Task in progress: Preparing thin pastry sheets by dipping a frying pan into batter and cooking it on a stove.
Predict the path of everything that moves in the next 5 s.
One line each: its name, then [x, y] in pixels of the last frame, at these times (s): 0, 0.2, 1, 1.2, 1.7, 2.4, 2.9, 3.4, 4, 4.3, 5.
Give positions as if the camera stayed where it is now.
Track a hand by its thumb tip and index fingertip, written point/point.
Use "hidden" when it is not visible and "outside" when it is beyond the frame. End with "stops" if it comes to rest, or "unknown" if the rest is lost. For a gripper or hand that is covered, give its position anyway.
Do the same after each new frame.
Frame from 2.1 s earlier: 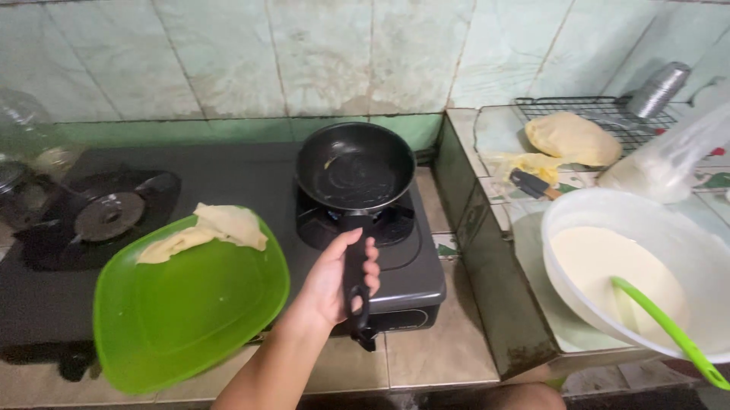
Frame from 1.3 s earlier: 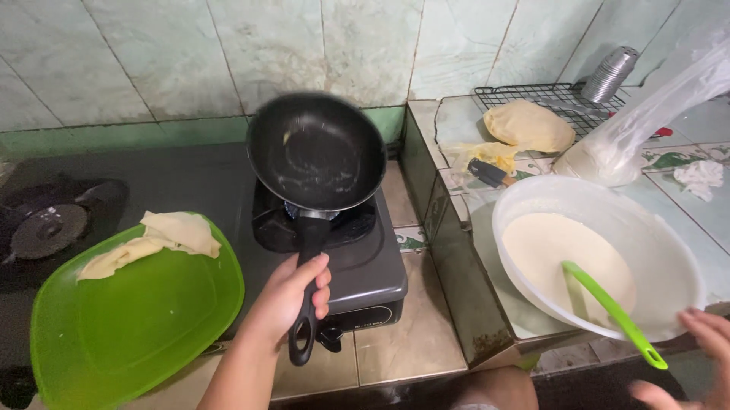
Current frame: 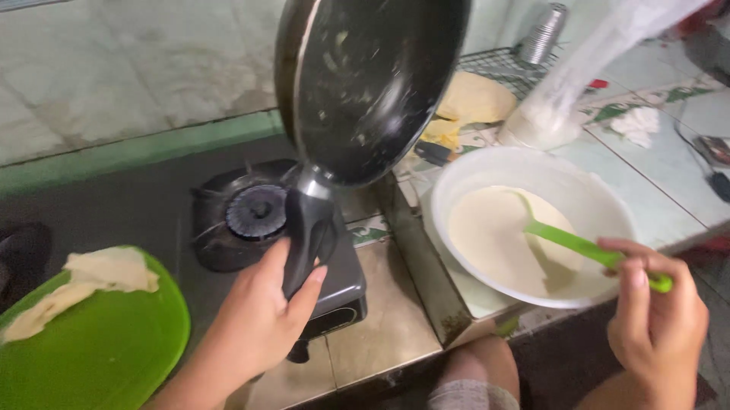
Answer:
black frying pan: [371, 80] [495, 77] [538, 110] [540, 112] [539, 118] [538, 130] [541, 130] [541, 129] [540, 131] [550, 134] [552, 137]
green plastic ladle: [576, 244] [629, 231] [657, 213] [633, 205] [695, 245] [647, 223] [645, 216] [700, 264] [697, 257] [691, 254] [688, 253]
left hand: [320, 273]/[308, 256] [387, 249]/[371, 241] [421, 259]/[404, 246] [418, 260]/[398, 254] [425, 262]/[404, 259] stops
right hand: [633, 268]/[630, 271] [673, 244]/[667, 241] [640, 228]/[629, 225] [627, 215]/[605, 216] [696, 258]/[677, 261] [646, 240]/[644, 246] [649, 225]/[642, 233] [698, 266]/[680, 274] [688, 253]/[671, 263] stops

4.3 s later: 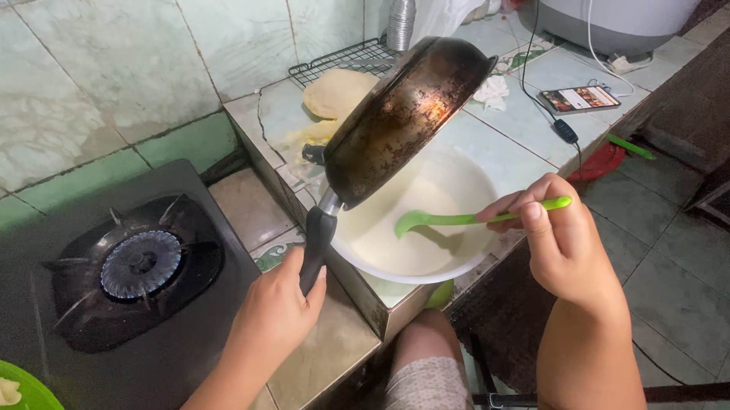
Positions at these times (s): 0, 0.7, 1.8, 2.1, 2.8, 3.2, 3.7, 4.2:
black frying pan: [404, 116] [406, 119] [344, 109] [355, 108] [214, 110] [64, 219] [105, 235] [112, 240]
green plastic ladle: [472, 219] [472, 218] [484, 196] [465, 204] [477, 212] [460, 211] [451, 208] [453, 218]
left hand: [325, 271]/[304, 270] [324, 271]/[305, 268] [331, 285]/[327, 292] [340, 285]/[332, 287] [239, 295]/[244, 305] [117, 345]/[127, 350] [125, 341]/[140, 343] [119, 335]/[142, 335]
right hand: [529, 201]/[522, 210] [529, 201]/[523, 210] [539, 174]/[528, 179] [515, 181]/[507, 185] [538, 194]/[522, 200] [518, 203]/[499, 207] [502, 215]/[489, 218] [501, 228]/[478, 226]

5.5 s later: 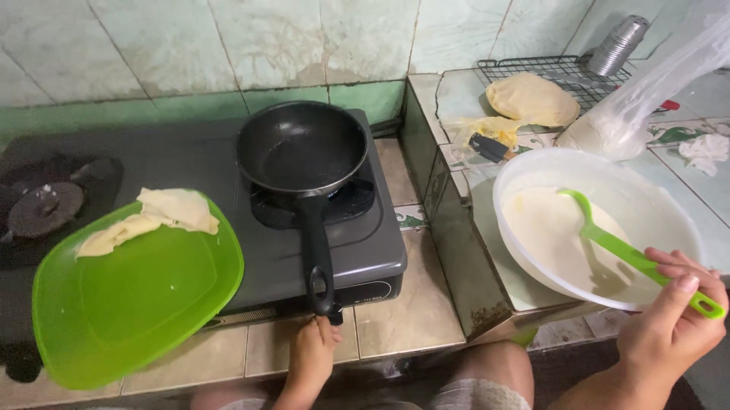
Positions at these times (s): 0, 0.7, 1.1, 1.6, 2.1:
green plastic ladle: [630, 255] [658, 212] [679, 259] [659, 228] [683, 216]
black stove knob: [334, 315] [351, 306] hidden hidden hidden
left hand: [323, 314]/[335, 334] [469, 298]/[455, 247] [539, 266]/[516, 178] [535, 266]/[514, 179] [524, 259]/[513, 177]
right hand: [688, 278]/[660, 277] outside/[715, 205] outside [724, 227]/outside outside

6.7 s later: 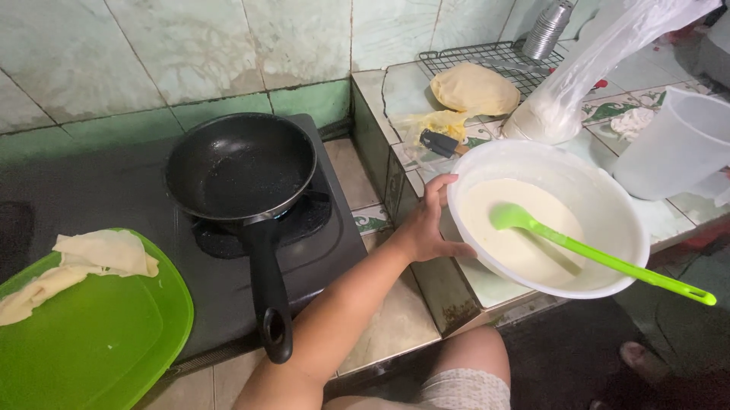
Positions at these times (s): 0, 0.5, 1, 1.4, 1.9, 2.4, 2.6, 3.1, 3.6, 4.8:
green plastic ladle: [587, 251] [587, 251] [587, 251] [587, 251] [572, 201] [589, 243] [566, 210] [571, 233] [588, 220] [562, 196]

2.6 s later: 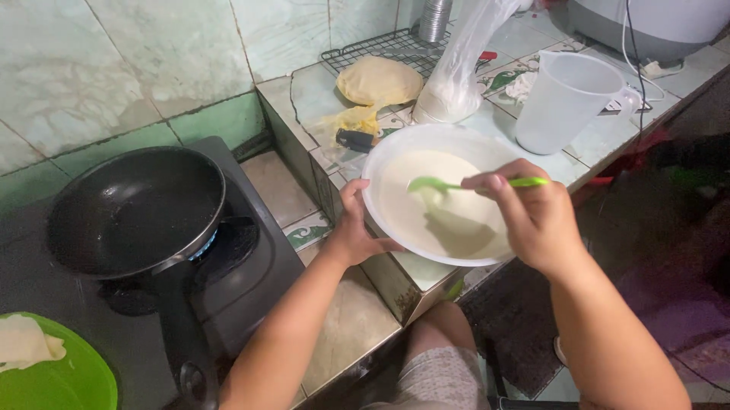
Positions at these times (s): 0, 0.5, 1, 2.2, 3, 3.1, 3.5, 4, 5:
green plastic ladle: [468, 186] [475, 207] [488, 191] [461, 173] [513, 188] [499, 180] [464, 163] [461, 156] [437, 158]
white plastic batter bowl: [451, 195] [450, 192] [452, 193] [451, 192] [456, 193] [456, 194] [433, 180] [424, 173] [426, 173]
left hand: [405, 247]/[365, 183] [405, 247]/[366, 181] [406, 247]/[367, 181] [406, 246]/[366, 181] [405, 245]/[366, 179] [405, 245]/[366, 179] [399, 239]/[355, 177] [397, 230]/[345, 174] [397, 232]/[346, 173]
right hand: [493, 179]/[486, 188] [508, 191]/[494, 203] [523, 169]/[515, 185] [483, 159]/[478, 173] [555, 157]/[543, 173] [539, 155]/[528, 170] [510, 133]/[505, 146] [500, 129]/[496, 139] [468, 126]/[464, 137]

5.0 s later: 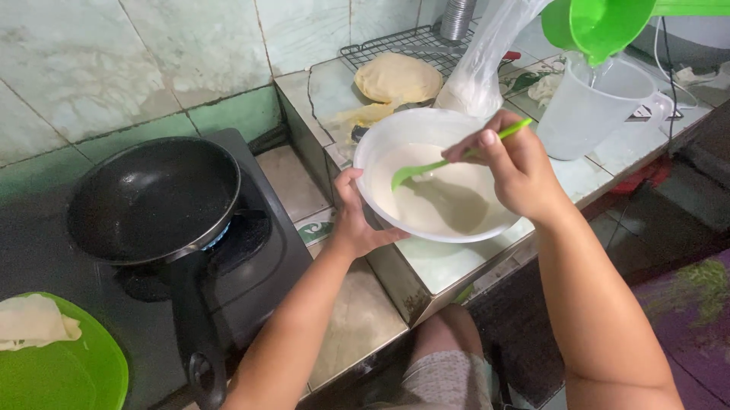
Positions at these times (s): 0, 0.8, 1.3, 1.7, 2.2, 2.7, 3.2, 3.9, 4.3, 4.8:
green plastic ladle: [454, 159] [511, 181] [453, 155] [463, 171] [511, 161] [463, 146] [498, 173] [449, 150] [500, 172] [455, 142]
left hand: [408, 232]/[360, 170] [406, 231]/[359, 169] [410, 230]/[361, 169] [409, 230]/[361, 168] [408, 229]/[361, 168] [412, 230]/[361, 165] [446, 234]/[370, 187] stops
right hand: [488, 129]/[483, 140] [552, 144]/[543, 161] [490, 125]/[484, 135] [503, 136]/[494, 148] [545, 125]/[536, 142] [506, 116]/[502, 125] [528, 136]/[522, 148] [482, 116]/[476, 129] [533, 127]/[521, 143] [496, 113]/[494, 119]

